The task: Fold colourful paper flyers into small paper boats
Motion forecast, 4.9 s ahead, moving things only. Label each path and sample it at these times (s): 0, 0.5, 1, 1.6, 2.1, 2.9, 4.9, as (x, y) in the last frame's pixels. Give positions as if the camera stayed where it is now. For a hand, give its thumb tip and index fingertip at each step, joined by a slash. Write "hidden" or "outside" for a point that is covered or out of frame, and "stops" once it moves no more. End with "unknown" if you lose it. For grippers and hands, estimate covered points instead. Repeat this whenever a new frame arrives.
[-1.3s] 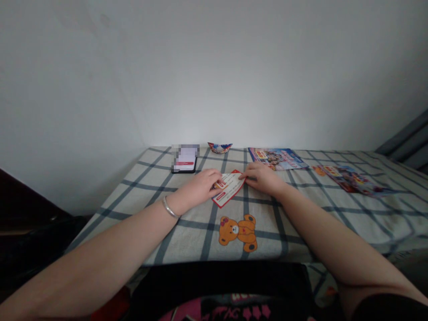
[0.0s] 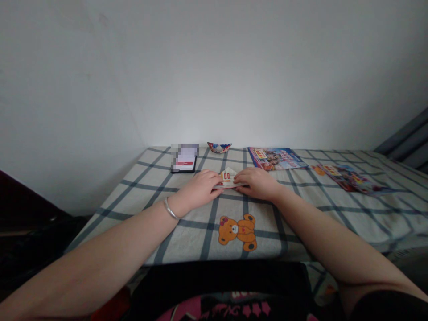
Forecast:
left hand: (223, 191)/(223, 185) (222, 188)/(223, 185) (223, 182)/(223, 179) (221, 180)/(224, 174) (221, 179)/(225, 175) (224, 189)/(230, 185) (217, 185)/(215, 188)
right hand: (237, 189)/(235, 186) (237, 184)/(237, 186) (236, 180)/(237, 180) (235, 179)/(236, 179) (234, 178)/(237, 180) (236, 181)/(235, 180) (260, 180)/(253, 182)

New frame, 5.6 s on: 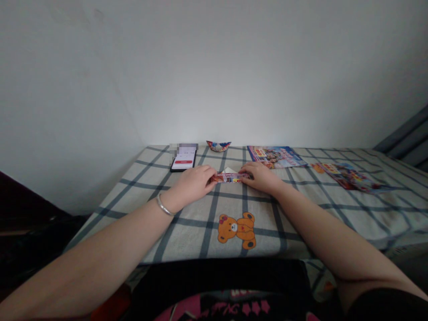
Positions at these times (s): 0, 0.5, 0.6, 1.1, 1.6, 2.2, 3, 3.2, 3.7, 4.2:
left hand: (215, 182)/(214, 179) (219, 184)/(223, 175) (218, 184)/(224, 176) (215, 184)/(227, 180) (216, 187)/(215, 178) (219, 181)/(215, 179) (218, 182)/(216, 175) (218, 180)/(216, 173) (218, 181)/(216, 178) (221, 181)/(217, 180)
right hand: (241, 179)/(239, 174) (240, 183)/(236, 175) (241, 181)/(238, 175) (244, 180)/(242, 182) (244, 181)/(242, 183) (242, 181)/(241, 184) (238, 178)/(235, 178) stops

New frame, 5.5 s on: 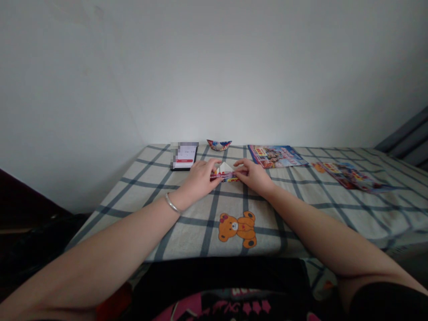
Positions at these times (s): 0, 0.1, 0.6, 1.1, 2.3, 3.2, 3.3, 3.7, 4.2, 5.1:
left hand: (219, 178)/(221, 163) (219, 179)/(221, 163) (216, 176)/(218, 172) (216, 182)/(223, 179) (218, 178)/(213, 176) (218, 185)/(224, 181) (221, 191)/(223, 184) (225, 196)/(227, 184) (217, 183)/(224, 179) (212, 174)/(217, 169)
right hand: (236, 174)/(234, 168) (236, 174)/(234, 168) (238, 175)/(235, 173) (241, 182)/(235, 179) (237, 177)/(236, 178) (241, 181)/(237, 182) (241, 182)/(237, 182) (240, 186)/(235, 181) (239, 187)/(231, 178) (240, 184)/(231, 179)

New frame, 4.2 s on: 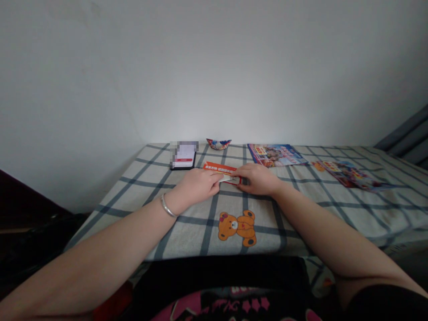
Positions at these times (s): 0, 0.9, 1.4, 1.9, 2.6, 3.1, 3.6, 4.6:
left hand: (217, 182)/(223, 178) (211, 173)/(217, 168) (217, 185)/(225, 183) (218, 188)/(228, 187) (223, 191)/(230, 185) (224, 191)/(230, 185) (221, 192)/(227, 187) (221, 188)/(218, 157)
right hand: (238, 186)/(230, 177) (239, 183)/(231, 178) (238, 182)/(236, 183) (233, 181)/(234, 180) (237, 182)/(233, 185) (244, 180)/(239, 184) (248, 179)/(242, 183) (237, 181)/(235, 182)

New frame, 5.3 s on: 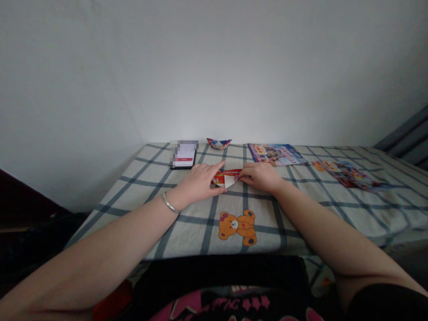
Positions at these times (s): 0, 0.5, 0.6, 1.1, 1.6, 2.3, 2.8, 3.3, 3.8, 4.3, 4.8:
left hand: (226, 190)/(225, 163) (225, 181)/(224, 163) (224, 181)/(224, 163) (220, 180)/(226, 165) (218, 179)/(223, 163) (219, 179)/(225, 163) (221, 186)/(230, 165) (215, 178)/(223, 163) (215, 178)/(224, 178) (223, 186)/(232, 184) (222, 185)/(233, 184)
right hand: (241, 178)/(239, 179) (238, 176)/(236, 177) (238, 175)/(236, 176) (238, 175)/(236, 173) (242, 172)/(236, 164) (233, 182)/(228, 170) (231, 186)/(224, 175) (235, 183)/(230, 178) (239, 178)/(233, 178) (239, 177)/(240, 176) (238, 177)/(233, 167)

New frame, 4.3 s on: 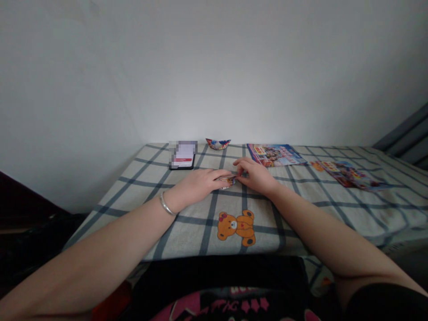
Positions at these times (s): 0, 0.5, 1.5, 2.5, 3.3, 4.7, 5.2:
left hand: (222, 186)/(231, 184) (221, 185)/(232, 184) (216, 179)/(225, 171) (211, 176)/(216, 171) (222, 188)/(228, 179) (215, 194)/(232, 194) (215, 194)/(231, 196)
right hand: (238, 177)/(239, 176) (237, 177)/(232, 168) (234, 182)/(230, 175) (242, 177)/(240, 174) (240, 180)/(240, 179) (239, 187)/(235, 190) (234, 186)/(234, 186)

